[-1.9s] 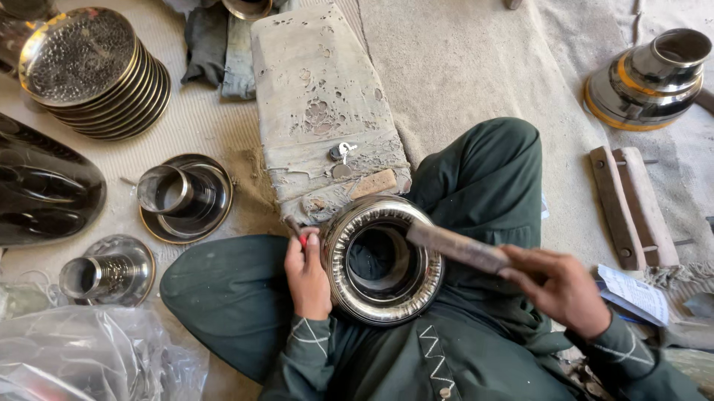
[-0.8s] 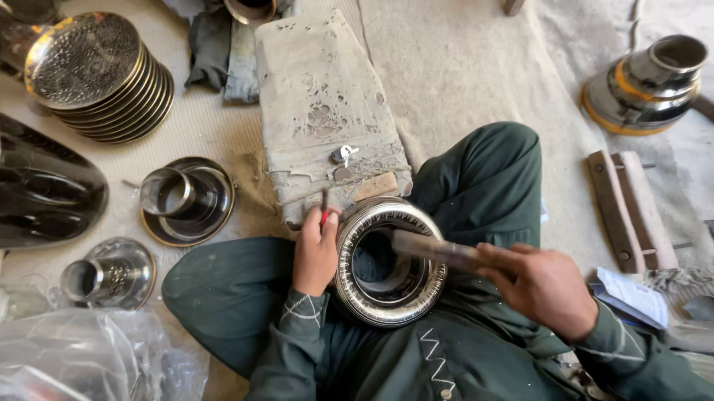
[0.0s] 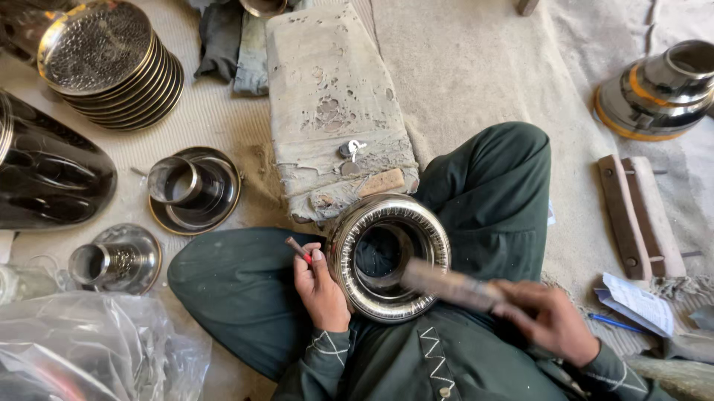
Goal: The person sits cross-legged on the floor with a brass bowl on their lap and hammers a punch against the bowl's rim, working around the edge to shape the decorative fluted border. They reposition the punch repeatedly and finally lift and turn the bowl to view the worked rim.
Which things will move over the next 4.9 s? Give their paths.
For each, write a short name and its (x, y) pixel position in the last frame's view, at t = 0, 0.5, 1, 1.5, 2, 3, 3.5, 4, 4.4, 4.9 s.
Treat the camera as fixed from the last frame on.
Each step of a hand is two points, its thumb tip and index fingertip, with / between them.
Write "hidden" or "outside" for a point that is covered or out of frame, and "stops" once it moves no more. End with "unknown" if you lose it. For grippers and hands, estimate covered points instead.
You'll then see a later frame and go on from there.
flat wooden beating stick: (463, 291) (447, 287) (441, 293) (464, 289) (469, 274) (469, 273) (465, 258) (458, 253) (455, 305) (449, 290)
small red-handled punch: (301, 252) (302, 247) (329, 204) (300, 258) (302, 258) (302, 259) (304, 262) (340, 199) (303, 251) (304, 260)
left hand: (314, 253)/(321, 248) (316, 251)/(323, 248) (340, 208)/(345, 207) (315, 255)/(320, 247) (316, 256)/(323, 250) (317, 256)/(320, 248) (320, 261)/(324, 253) (346, 207)/(351, 206) (319, 253)/(323, 245) (319, 258)/(324, 251)
right hand: (501, 312)/(494, 285) (482, 307)/(473, 272) (480, 314)/(471, 281) (510, 312)/(500, 284) (506, 300)/(498, 269) (507, 302)/(501, 274) (496, 289)/(495, 254) (489, 279)/(487, 246) (496, 317)/(487, 287) (483, 310)/(474, 277)

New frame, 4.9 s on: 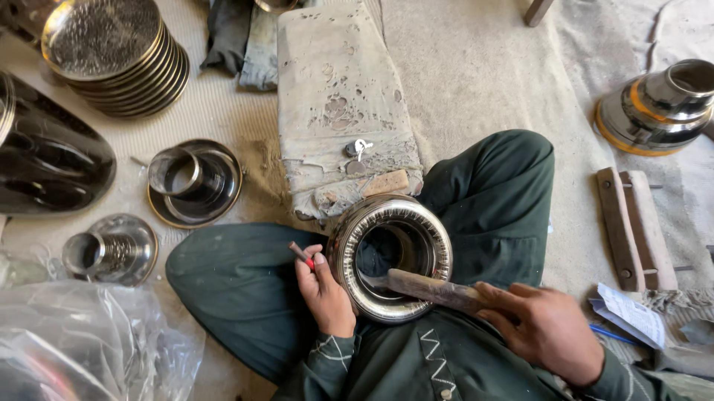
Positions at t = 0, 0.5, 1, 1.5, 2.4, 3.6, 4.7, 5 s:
flat wooden beating stick: (448, 294) (441, 298) (459, 307) (446, 302) (475, 270) (483, 270) (450, 304) (462, 243)
small red-handled punch: (303, 257) (322, 224) (304, 244) (305, 264) (315, 224) (319, 220) (316, 226) (321, 240)
left hand: (319, 257)/(323, 250) (333, 226)/(339, 222) (319, 245)/(325, 239) (320, 263)/(326, 256) (328, 227)/(335, 224) (331, 224)/(338, 223) (327, 229)/(336, 228) (350, 247)/(332, 237)
right hand: (481, 315)/(474, 282) (482, 320)/(472, 283) (502, 324)/(497, 292) (486, 325)/(479, 288) (509, 311)/(509, 276) (520, 305)/(516, 277) (489, 329)/(476, 298) (491, 276)/(494, 249)

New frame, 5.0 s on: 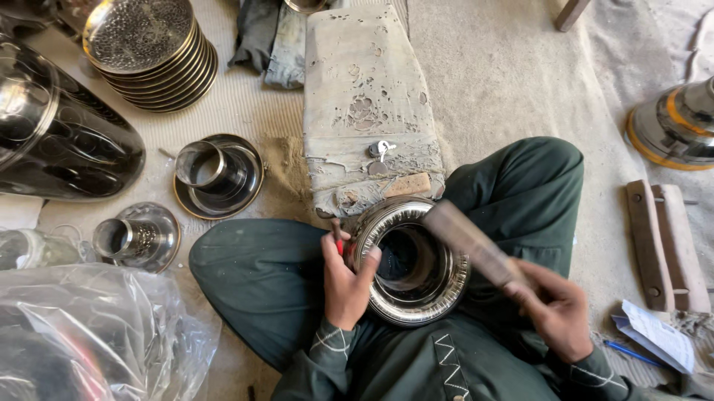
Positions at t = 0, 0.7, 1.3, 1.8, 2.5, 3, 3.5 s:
round metal bowl with fluted rim: (409, 262) (410, 262) (406, 256) (406, 261) (406, 251) (340, 116) (357, 113)
small red-handled punch: (338, 238) (345, 225) (336, 221) (329, 224) (281, 207) (227, 79) (251, 94)
left hand: (367, 248)/(349, 236) (372, 233)/(355, 225) (345, 229)/(353, 221) (346, 228)/(353, 224) (307, 210)/(313, 204) (243, 67)/(250, 61) (267, 94)/(276, 87)
right hand: (508, 285)/(513, 258) (573, 250)/(583, 231) (373, 327)/(347, 280) (442, 275)/(449, 227) (487, 181)/(457, 175) (408, 52)/(395, 40) (433, 81)/(410, 80)

